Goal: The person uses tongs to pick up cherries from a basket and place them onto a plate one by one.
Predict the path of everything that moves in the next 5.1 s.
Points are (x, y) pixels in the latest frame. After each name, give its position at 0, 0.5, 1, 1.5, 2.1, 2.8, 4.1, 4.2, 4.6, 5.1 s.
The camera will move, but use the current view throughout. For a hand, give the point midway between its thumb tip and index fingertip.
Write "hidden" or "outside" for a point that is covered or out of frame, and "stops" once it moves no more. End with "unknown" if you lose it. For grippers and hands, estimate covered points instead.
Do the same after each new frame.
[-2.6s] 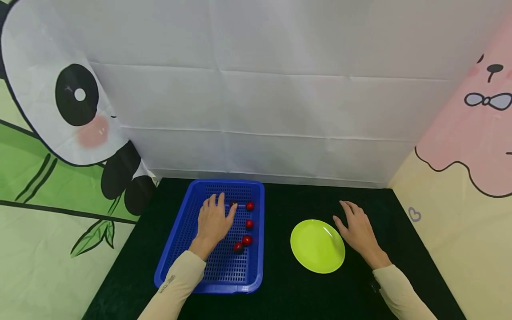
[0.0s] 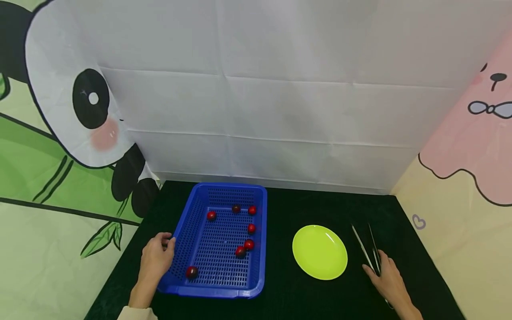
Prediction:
metal tongs: (374, 260) (373, 259) (373, 256) (375, 250) (366, 237) (355, 229) (327, 219) (326, 219) (316, 215) (298, 214)
right hand: (363, 257) (360, 252) (363, 249) (363, 243) (355, 234) (343, 227) (316, 219) (314, 218) (304, 215) (288, 216)

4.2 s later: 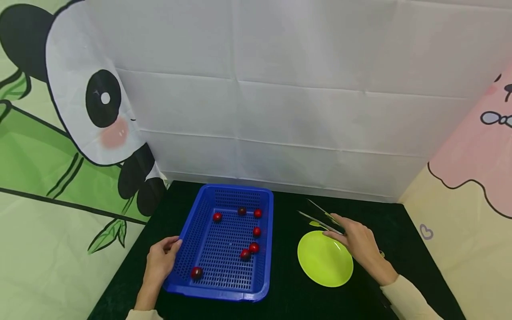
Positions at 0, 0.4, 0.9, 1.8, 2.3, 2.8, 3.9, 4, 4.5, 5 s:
metal tongs: (333, 225) (322, 221) (305, 219) (282, 227) (274, 233) (266, 239) (259, 247) (259, 246) (260, 248) (263, 244)
dark red cherry: (246, 255) (246, 255) (246, 255) (246, 255) (246, 255) (246, 255) (246, 255) (246, 255) (243, 252) (241, 246)
right hand: (320, 223) (310, 220) (294, 220) (270, 231) (258, 235) (252, 242) (247, 249) (247, 249) (248, 247) (250, 245)

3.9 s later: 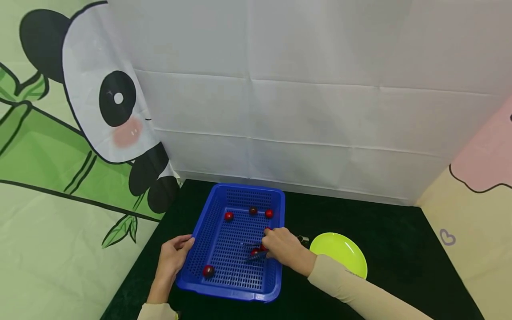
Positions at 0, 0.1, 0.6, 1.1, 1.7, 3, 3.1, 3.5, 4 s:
metal tongs: (270, 247) (270, 247) (271, 248) (274, 245) (279, 241) (312, 241) (316, 242) (331, 249) (342, 257)
dark red cherry: (255, 253) (255, 253) (255, 252) (252, 246) (254, 238) (289, 223) (293, 223) (307, 229) (320, 238)
right hand: (258, 249) (258, 249) (259, 248) (262, 245) (267, 242) (304, 242) (308, 243) (321, 251) (333, 260)

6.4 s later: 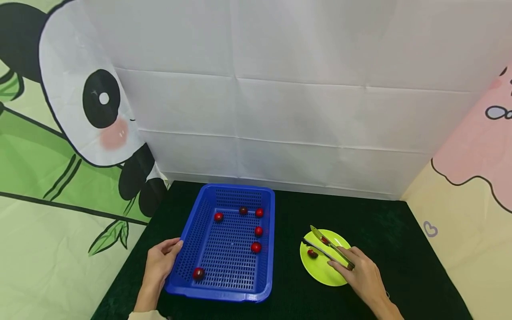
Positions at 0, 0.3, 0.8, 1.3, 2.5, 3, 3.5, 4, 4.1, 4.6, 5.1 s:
metal tongs: (334, 254) (330, 249) (321, 240) (310, 233) (285, 228) (277, 231) (272, 236) (269, 239) (269, 240) stops
right hand: (325, 255) (324, 251) (315, 242) (303, 235) (276, 229) (267, 232) (260, 236) (256, 240) stops

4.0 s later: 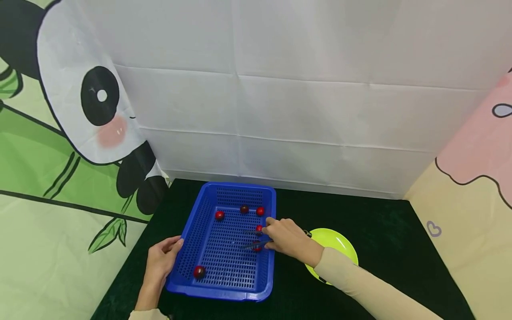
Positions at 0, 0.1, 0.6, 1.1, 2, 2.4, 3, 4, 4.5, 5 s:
metal tongs: (270, 238) (269, 239) (268, 241) (267, 242) (270, 240) (272, 239) (276, 237) (287, 238) (301, 242) (319, 246)
red cherry: (257, 246) (257, 246) (257, 246) (256, 247) (250, 239) (249, 237) (250, 231) (262, 224) (275, 225) (297, 228)
right hand: (256, 239) (256, 240) (254, 243) (253, 240) (255, 239) (258, 239) (264, 238) (280, 240) (293, 245) (312, 249)

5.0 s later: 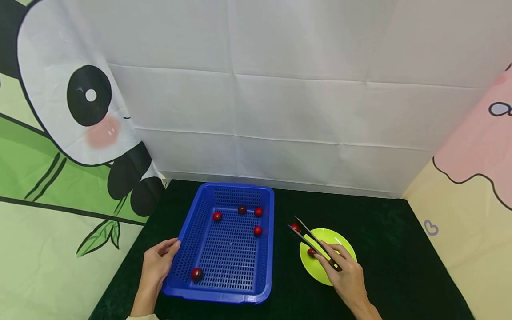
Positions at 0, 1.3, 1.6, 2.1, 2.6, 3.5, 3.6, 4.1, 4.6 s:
metal tongs: (318, 247) (342, 262) (342, 262) (345, 262) (345, 255) (334, 239) (331, 237) (314, 227) (301, 222)
red cherry: (295, 228) (324, 244) (325, 245) (322, 243) (322, 243) (322, 243) (322, 243) hidden hidden
right hand: (311, 250) (335, 263) (335, 263) (337, 263) (336, 255) (324, 239) (321, 237) (306, 228) (292, 222)

